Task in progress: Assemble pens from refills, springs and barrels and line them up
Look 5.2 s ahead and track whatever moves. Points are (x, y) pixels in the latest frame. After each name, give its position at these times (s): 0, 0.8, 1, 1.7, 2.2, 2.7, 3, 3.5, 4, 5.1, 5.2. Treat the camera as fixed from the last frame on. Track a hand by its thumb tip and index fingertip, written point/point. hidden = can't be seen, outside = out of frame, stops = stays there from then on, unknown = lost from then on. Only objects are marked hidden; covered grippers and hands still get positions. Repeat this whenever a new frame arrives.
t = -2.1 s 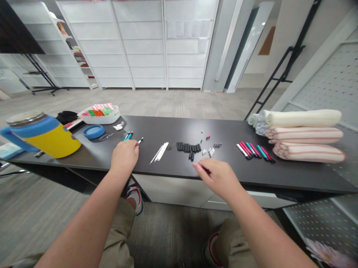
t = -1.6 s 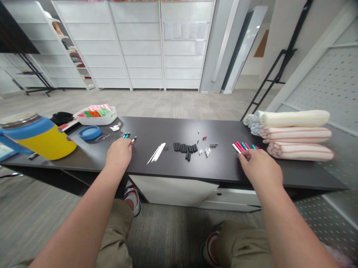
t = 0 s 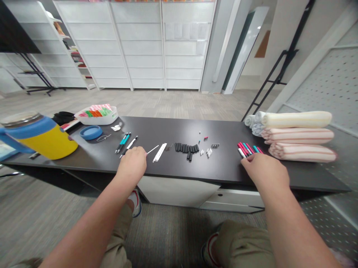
white pen barrel: (242, 154) (220, 143) (200, 145) (171, 158) (176, 161) (177, 162) stops
left hand: (145, 153)/(144, 156) (147, 153)/(147, 153) (152, 153)/(150, 152) (174, 157)/(175, 162) (179, 161)/(177, 167) (179, 162)/(178, 169) stops
right hand: (246, 161)/(246, 165) (224, 151)/(224, 151) (207, 154)/(204, 154) (204, 153)/(209, 151) (211, 155)/(213, 157) (204, 152)/(205, 153) (204, 152)/(204, 153) (204, 153)/(205, 155) (206, 151)/(205, 153) (201, 154)/(201, 155) (199, 154)/(200, 156)

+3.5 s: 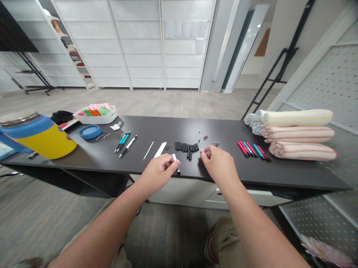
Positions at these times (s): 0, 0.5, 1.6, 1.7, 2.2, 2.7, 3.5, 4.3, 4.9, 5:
thin white refill: (148, 150) (148, 150) (148, 150) (148, 150) (148, 150) (148, 150) (148, 150) (148, 150) (150, 147) (152, 143)
white pen barrel: (176, 162) (176, 162) (176, 163) (177, 163) (169, 154) (170, 160) (176, 162) (148, 146) (145, 150) (145, 148)
small white clicker part: hidden (201, 154) (199, 153) (198, 154) (193, 155) (182, 164) (181, 161) hidden hidden hidden
left hand: (179, 162)/(176, 170) (180, 162)/(178, 170) (179, 163)/(177, 171) (179, 162)/(178, 169) (173, 156)/(174, 165) (181, 163)/(176, 168) (176, 165)/(172, 167) (153, 149)/(151, 153) (144, 152)/(140, 155) (147, 149)/(144, 153)
right hand: (204, 152)/(205, 154) (205, 150)/(205, 152) (200, 153)/(201, 154) (199, 153)/(200, 155) (195, 157)/(195, 158) (183, 166)/(183, 171) (184, 164)/(181, 164) (185, 165)/(178, 161) (183, 166)/(178, 164) (183, 166)/(179, 163)

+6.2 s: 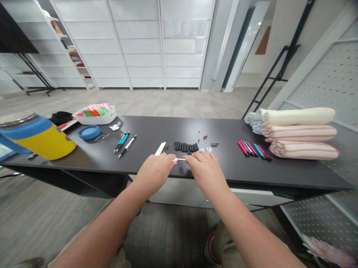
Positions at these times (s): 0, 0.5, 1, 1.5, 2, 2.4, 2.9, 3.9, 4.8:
thin white refill: (181, 159) (181, 156) (181, 153) (188, 160) (188, 160) (189, 161) (187, 158) (182, 155) (150, 139)
white pen barrel: (174, 160) (174, 159) (173, 158) (177, 163) (178, 165) (177, 164) (176, 163) (173, 160) (149, 151)
left hand: (175, 163)/(174, 162) (178, 169)/(175, 170) (175, 159)/(177, 162) (180, 164)/(182, 167) (181, 165)/(184, 169) (181, 166)/(184, 168) (179, 164)/(181, 168) (176, 161)/(179, 165) (152, 147)/(156, 153)
right hand: (188, 162)/(184, 159) (185, 167)/(179, 162) (185, 162)/(187, 156) (186, 161)/(184, 162) (186, 162)/(183, 165) (185, 162)/(182, 165) (182, 163)/(181, 161) (184, 156)/(180, 155) (173, 155)/(171, 143)

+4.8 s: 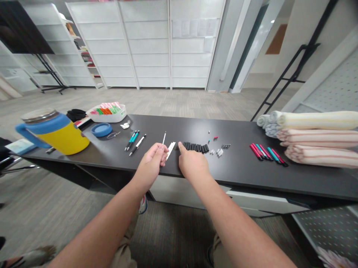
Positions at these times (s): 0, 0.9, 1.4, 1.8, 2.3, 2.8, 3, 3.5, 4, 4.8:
thin white refill: (164, 138) (167, 140) (167, 140) (168, 141) (168, 141) (174, 150) stops
white pen barrel: (161, 150) (163, 151) (163, 152) (164, 152) (165, 152) (164, 153) stops
left hand: (164, 146)/(168, 153) (167, 147)/(169, 155) (167, 147)/(169, 155) (168, 147)/(170, 155) (168, 148)/(170, 156) (167, 154)/(166, 159) (168, 156)/(168, 158) (168, 157)/(167, 160) (168, 159)/(167, 161) (169, 156)/(170, 158)
right hand: (183, 155)/(181, 143) (185, 154)/(185, 152) (185, 154)/(184, 152) (182, 155)/(182, 153) (182, 156)/(183, 157) (183, 154)/(182, 154) (185, 153)/(184, 153) (185, 154)/(184, 152) (184, 156)/(181, 152) (185, 153)/(184, 149)

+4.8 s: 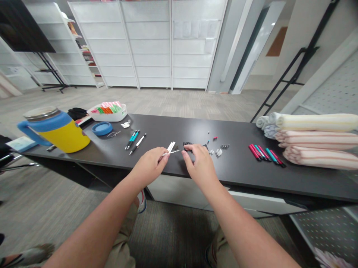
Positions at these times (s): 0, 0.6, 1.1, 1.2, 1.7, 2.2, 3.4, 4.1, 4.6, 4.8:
thin white refill: (174, 152) (161, 139) (162, 139) (162, 139) (162, 139) (165, 140) (190, 157) hidden hidden hidden
white pen barrel: (164, 155) (158, 152) (159, 151) (159, 151) (159, 152) (161, 151) (178, 163) (180, 165) stops
small metal spring: (179, 150) (163, 133) (163, 133) (163, 133) (164, 133) (168, 136) (195, 155) hidden hidden hidden
black pen grip: hidden (181, 149) (177, 151) (177, 152) (177, 156) (177, 161) (202, 152) (189, 161) (189, 164) (189, 164)
left hand: (169, 156)/(170, 158) (161, 144)/(166, 150) (162, 144)/(166, 150) (162, 144)/(166, 151) (162, 144)/(166, 151) (164, 146)/(167, 153) (185, 163)/(185, 166) (184, 167)/(187, 166) stops
right hand: (185, 152)/(183, 149) (182, 155)/(184, 151) (182, 156)/(178, 152) (181, 157)/(177, 151) (181, 157)/(176, 154) (178, 161)/(179, 161) (208, 149)/(206, 147) (193, 162)/(192, 158) (193, 163)/(195, 168) (194, 163)/(193, 165)

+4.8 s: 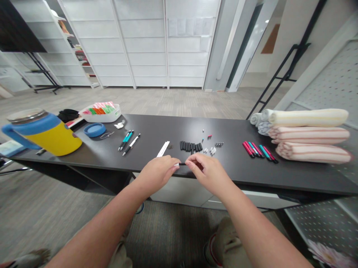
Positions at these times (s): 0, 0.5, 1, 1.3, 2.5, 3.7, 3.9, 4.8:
black pen grip: (182, 164) (183, 165) (185, 161) (190, 156) (190, 160) (191, 159) stops
right hand: (187, 163)/(187, 165) (186, 167)/(184, 166) (189, 163)/(188, 162) (192, 154)/(192, 154) (186, 160)/(186, 160) stops

